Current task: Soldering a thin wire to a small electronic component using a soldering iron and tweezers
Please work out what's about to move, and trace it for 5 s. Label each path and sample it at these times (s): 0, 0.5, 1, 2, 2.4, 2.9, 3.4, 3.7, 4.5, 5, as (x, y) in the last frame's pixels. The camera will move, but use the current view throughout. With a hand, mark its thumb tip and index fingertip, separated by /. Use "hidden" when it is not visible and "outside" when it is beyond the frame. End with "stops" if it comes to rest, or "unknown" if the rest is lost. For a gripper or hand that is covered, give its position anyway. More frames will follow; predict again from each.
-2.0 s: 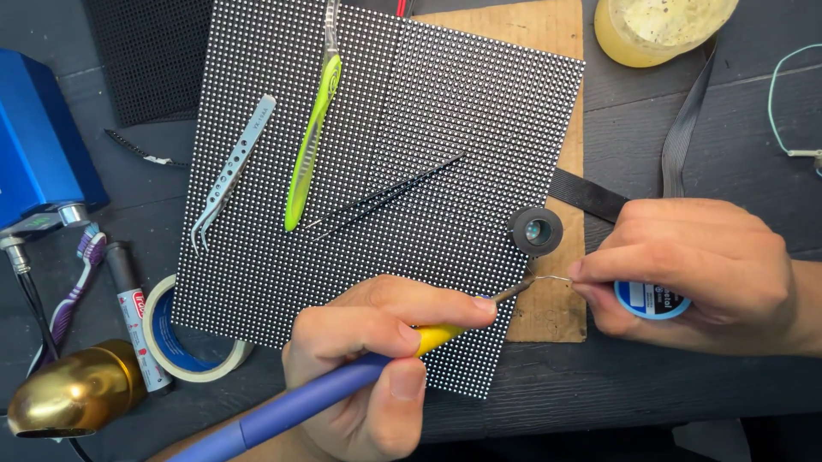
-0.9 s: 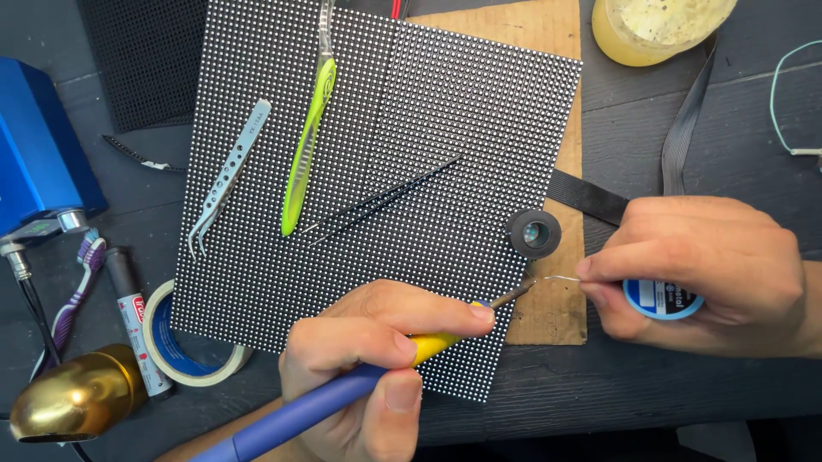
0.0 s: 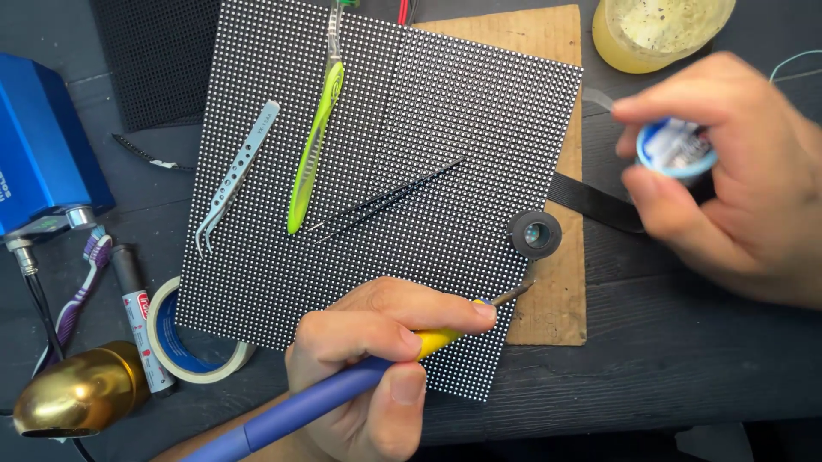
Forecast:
blue and yellow soldering iron: (367, 372) (365, 368) (365, 371) (358, 390) (353, 380) (365, 360) (369, 357) (372, 356) (379, 357) (382, 355)
blue spool of solder wire: (676, 149) (641, 120) (644, 115) (650, 103) stops
black curved tweezers: (388, 198) (388, 198) (388, 198) (383, 194) (600, 174) (667, 264) (706, 261) (628, 284) (586, 272) (588, 274)
left hand: (412, 364)/(401, 341) (413, 359)/(402, 339) (410, 359)/(398, 342) (407, 379)/(396, 361) (405, 365)/(393, 351) (404, 350)/(400, 328) (414, 352)/(403, 329) (417, 349)/(406, 332) (424, 350)/(420, 331) (427, 353)/(423, 335)
right hand: (635, 163)/(623, 106) (598, 133)/(607, 85) (609, 188)/(586, 152) (420, 171)/(435, 162) (644, 190)/(617, 151) (689, 278)/(657, 257) (673, 285)/(657, 265) (642, 271)/(591, 309) (596, 286)/(577, 313) (595, 290)/(588, 322)

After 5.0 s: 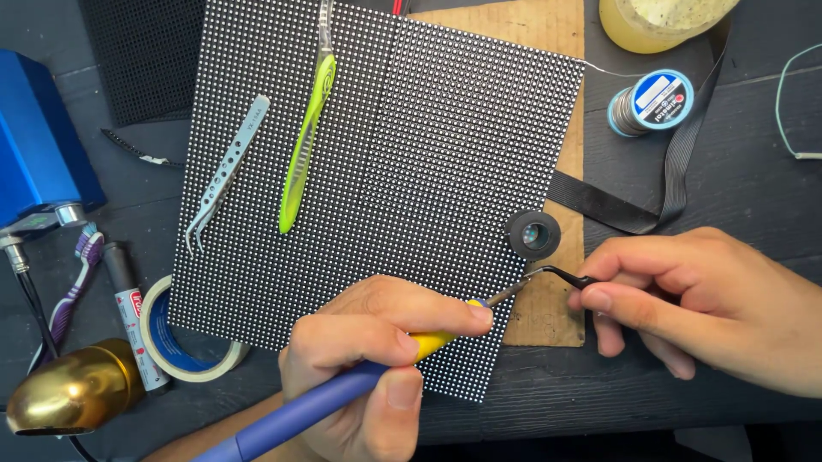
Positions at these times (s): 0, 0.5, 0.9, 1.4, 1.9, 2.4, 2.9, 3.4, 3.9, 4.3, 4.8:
blue and yellow soldering iron: (363, 376) (368, 376) (373, 376) (378, 376) stops
left hand: (411, 374)/(406, 354) (415, 369)/(410, 349) (421, 369)/(410, 348) (424, 372)/(420, 352) (424, 374)/(420, 349) (427, 375)/(423, 354) (428, 372)/(423, 354) (431, 375)/(426, 355) (431, 373)/(419, 355) (431, 375)/(426, 358) (431, 373)/(427, 353)

